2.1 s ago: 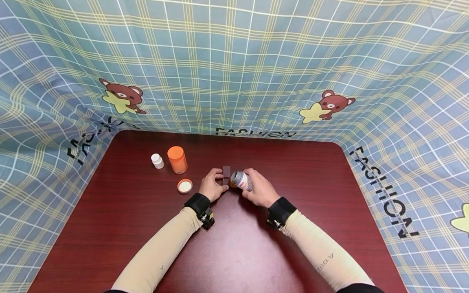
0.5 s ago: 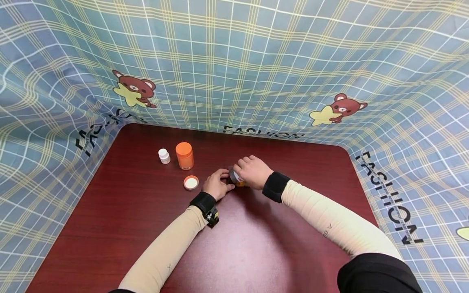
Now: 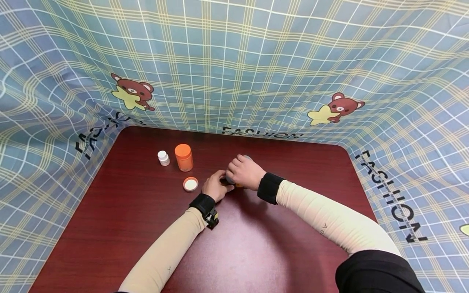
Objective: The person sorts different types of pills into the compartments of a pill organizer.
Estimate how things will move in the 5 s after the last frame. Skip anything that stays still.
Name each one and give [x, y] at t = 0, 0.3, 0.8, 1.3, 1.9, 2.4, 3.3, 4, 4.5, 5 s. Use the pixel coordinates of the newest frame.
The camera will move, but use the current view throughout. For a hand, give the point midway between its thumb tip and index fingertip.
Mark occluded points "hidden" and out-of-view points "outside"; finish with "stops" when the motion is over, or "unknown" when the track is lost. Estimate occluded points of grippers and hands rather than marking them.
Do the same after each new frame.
gray pill bottle: [242, 165] [242, 164] [238, 161] [242, 161] [240, 166] [247, 169] [252, 172] [251, 172] [248, 175] [239, 181]
gray bottle cap with orange and white inside: [191, 185] [191, 185] [191, 185] [191, 185] [191, 185] [191, 185] hidden [195, 184] [205, 175] [221, 161]
left hand: [231, 180] [231, 180] [231, 182] [231, 181] [232, 180] [232, 179] [210, 179] [198, 182] [210, 174] [225, 161]
right hand: [233, 175] [232, 175] [228, 173] [232, 174] [243, 165] [248, 171] [251, 173] [251, 175] [247, 177] [237, 181]

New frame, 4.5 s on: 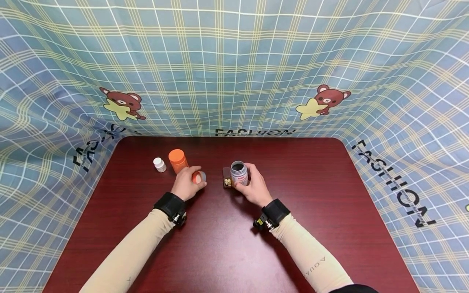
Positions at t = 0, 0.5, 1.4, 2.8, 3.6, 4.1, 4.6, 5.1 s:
gray pill bottle: [240, 173] [231, 180] [232, 177] [234, 178] stops
gray bottle cap with orange and white inside: [199, 177] [211, 162] [227, 165] stops
left hand: [203, 175] [216, 162] [229, 171] [230, 164] [231, 163] stops
right hand: [239, 175] [230, 181] [228, 177] stops

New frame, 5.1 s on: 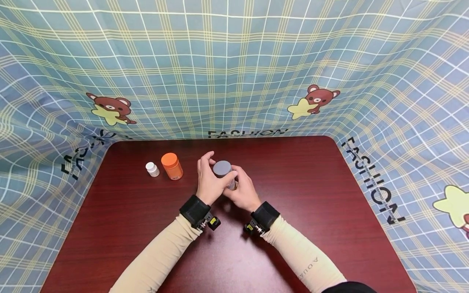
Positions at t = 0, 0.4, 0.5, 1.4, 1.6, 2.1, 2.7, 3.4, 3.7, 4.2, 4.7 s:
gray pill bottle: [230, 181] [230, 181] [230, 181] [231, 180] [231, 179] [230, 180] [230, 180] [230, 180] [230, 180] [226, 179] [215, 176]
gray bottle cap with orange and white inside: [222, 168] [223, 169] [222, 169] [224, 168] [226, 167] [224, 168] [222, 170] [223, 168] [223, 170] [223, 169] [211, 167]
left hand: [224, 162] [225, 162] [225, 161] [225, 164] [225, 164] [224, 164] [223, 164] [224, 165] [224, 167] [223, 172] [212, 170]

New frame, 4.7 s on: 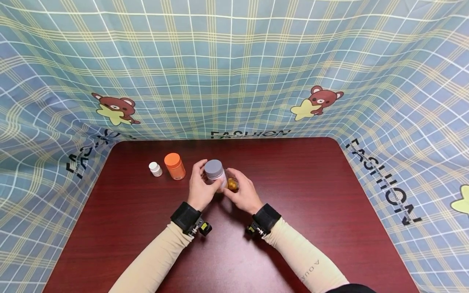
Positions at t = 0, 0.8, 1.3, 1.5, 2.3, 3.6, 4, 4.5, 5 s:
gray pill bottle: [218, 177] [180, 184] [157, 184] [154, 185] [149, 184] stops
gray bottle cap with orange and white inside: [213, 168] [175, 175] [151, 176] [148, 176] [143, 176] stops
left hand: [214, 170] [175, 176] [151, 178] [148, 178] [143, 178] [189, 156] [209, 156] [218, 164] [225, 169]
right hand: [225, 180] [232, 182] [236, 185] [234, 188] [231, 192] stops

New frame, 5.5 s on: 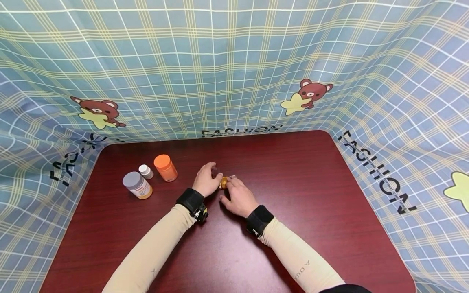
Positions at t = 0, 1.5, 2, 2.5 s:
left hand: [218, 169] [220, 190] stops

